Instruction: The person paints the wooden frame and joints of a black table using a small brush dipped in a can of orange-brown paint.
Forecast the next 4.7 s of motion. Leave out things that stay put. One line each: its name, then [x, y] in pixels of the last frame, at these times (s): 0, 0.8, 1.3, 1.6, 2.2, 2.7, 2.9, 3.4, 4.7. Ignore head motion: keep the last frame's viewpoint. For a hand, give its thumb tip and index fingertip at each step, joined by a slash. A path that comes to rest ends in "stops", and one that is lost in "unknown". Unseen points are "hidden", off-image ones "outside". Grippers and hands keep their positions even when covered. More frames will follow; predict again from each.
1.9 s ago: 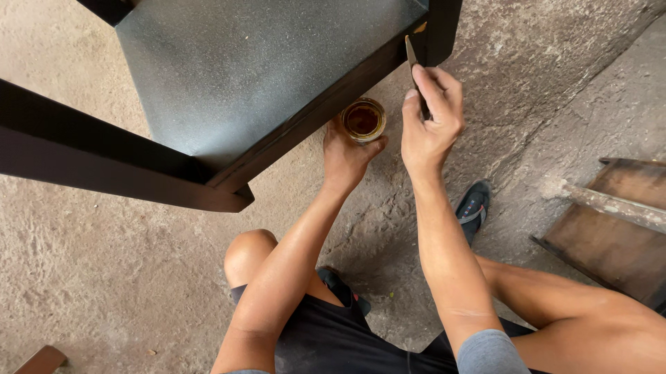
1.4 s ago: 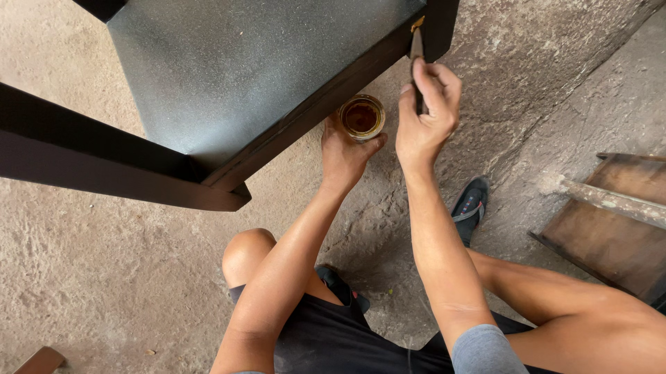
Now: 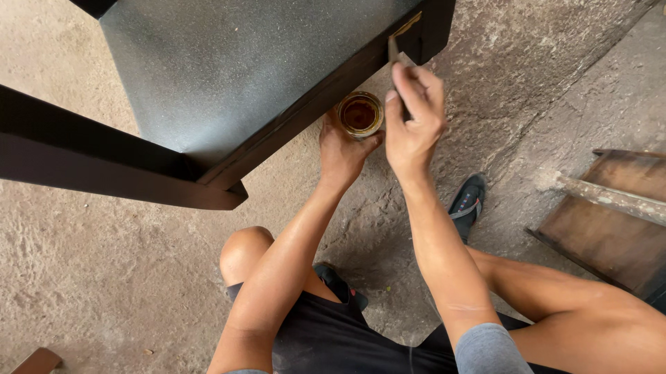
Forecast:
pointed metal applicator knife: [398, 75] [384, 90] [426, 60] [436, 53] [413, 75] [441, 52] [425, 63] [409, 78] [396, 81]
right hand: [391, 89]/[393, 69] [382, 100]/[379, 83] [420, 75]/[424, 51] [429, 75]/[433, 51] [410, 89]/[409, 71] [439, 63]/[444, 40] [426, 75]/[425, 56] [410, 83]/[405, 65] [389, 93]/[390, 71]

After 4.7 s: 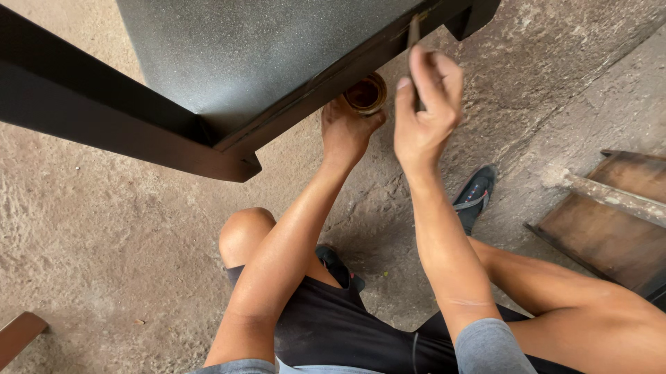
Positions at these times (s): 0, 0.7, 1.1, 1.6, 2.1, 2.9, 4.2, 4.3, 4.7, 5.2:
small can of orange-brown paint: [363, 93] [364, 91] [366, 90] [366, 89] [361, 83] [392, 96] [375, 83] [374, 86] [386, 66] [371, 66]
pointed metal applicator knife: [414, 60] [411, 60] [409, 62] [431, 49] [440, 105] [429, 108] [384, 90] [375, 91] [345, 116] [294, 142]
left hand: [384, 115]/[349, 83] [383, 113]/[345, 78] [388, 112]/[346, 77] [388, 111]/[354, 75] [379, 102]/[345, 69] [400, 115]/[384, 66] [390, 102]/[359, 69] [390, 103]/[360, 73] [386, 80]/[366, 62] [359, 76]/[334, 62]
right hand: [406, 74]/[410, 48] [403, 78]/[408, 50] [406, 81]/[408, 56] [429, 66]/[434, 41] [454, 113]/[434, 98] [424, 111]/[417, 97] [383, 99]/[390, 80] [377, 96]/[381, 80] [345, 121]/[346, 100] [299, 146]/[281, 146]

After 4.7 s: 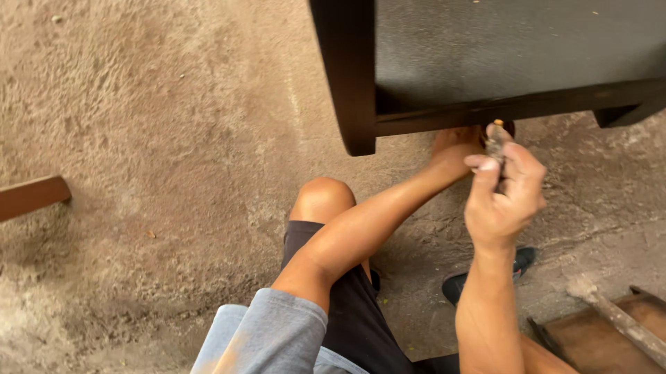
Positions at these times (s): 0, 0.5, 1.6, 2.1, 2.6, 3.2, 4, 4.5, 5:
small can of orange-brown paint: [503, 131] [504, 125] [465, 109] [466, 113] [476, 108] [468, 107] [463, 104] [458, 104] [464, 104]
pointed metal applicator knife: [496, 154] [435, 150] [423, 125] [421, 129] [430, 122] stops
left hand: [498, 142]/[485, 118] [486, 126]/[475, 104] [425, 121]/[432, 111] [416, 123]/[429, 115] [430, 121]/[441, 113] [428, 115]/[441, 110] [421, 113]/[436, 109] [418, 112]/[432, 109] [424, 118]/[435, 110]
right hand: [492, 158]/[509, 143] [433, 155]/[425, 147] [419, 137]/[405, 118] [413, 142]/[400, 127] [431, 131]/[415, 119] [421, 129]/[408, 120] [421, 129]/[407, 121] [424, 132]/[405, 117] [426, 124]/[407, 115]

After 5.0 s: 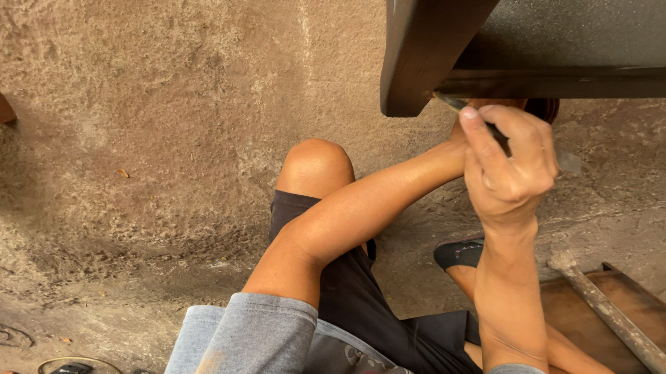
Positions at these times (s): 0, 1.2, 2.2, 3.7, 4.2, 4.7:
small can of orange-brown paint: [543, 109] [474, 212] [437, 203] [428, 183] [405, 165] [395, 175]
pointed metal applicator knife: [483, 122] [656, 156] outside outside outside outside
left hand: [481, 115]/[499, 108] [479, 255]/[466, 173] [445, 255]/[439, 77] [449, 220]/[379, 65] [440, 200]/[311, 82] [434, 211]/[286, 90]
right hand: [477, 122]/[463, 109] [620, 171]/[631, 159] [619, 244]/[642, 236] outside outside/[663, 41] outside

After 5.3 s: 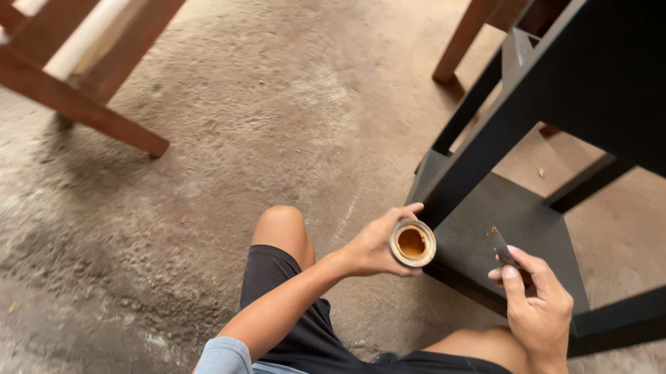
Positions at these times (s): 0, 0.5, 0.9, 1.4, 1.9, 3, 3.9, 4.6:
small can of orange-brown paint: [412, 243] [403, 218] [399, 223] [398, 225] [403, 233] [412, 245] [478, 284] [491, 287]
pointed metal applicator knife: [505, 256] [512, 237] [535, 220] [537, 228] [539, 244] [479, 318] outside outside
left hand: [417, 274]/[417, 212] [415, 242]/[408, 196] [410, 246]/[404, 202] [407, 247]/[402, 203] [409, 255]/[407, 212] [414, 275]/[426, 228] [482, 318]/[492, 261] [495, 323]/[502, 263]
right hand: [507, 264]/[508, 247] [514, 249]/[515, 237] [533, 233]/[528, 215] [544, 245]/[538, 229] [541, 254]/[545, 238] [472, 329]/[483, 315] outside outside

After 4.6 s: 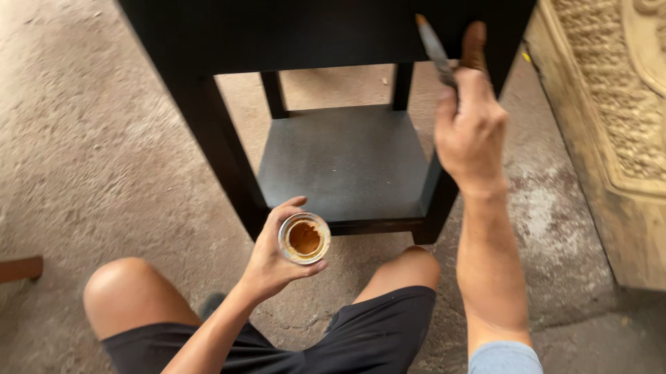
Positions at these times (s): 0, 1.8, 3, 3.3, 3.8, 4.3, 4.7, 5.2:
small can of orange-brown paint: [304, 238] [218, 216] [177, 241] [190, 254] [223, 262] [224, 240] [222, 229] [209, 215]
pointed metal applicator knife: [442, 64] hidden [398, 100] [385, 85] [399, 101] [394, 133] [386, 156] [373, 190]
left hand: [326, 265]/[302, 210] [219, 247]/[223, 192] [197, 266]/[182, 217] [210, 283]/[194, 228] [236, 297]/[230, 234] [234, 273]/[232, 214] [226, 263]/[233, 204] [206, 248]/[223, 193]

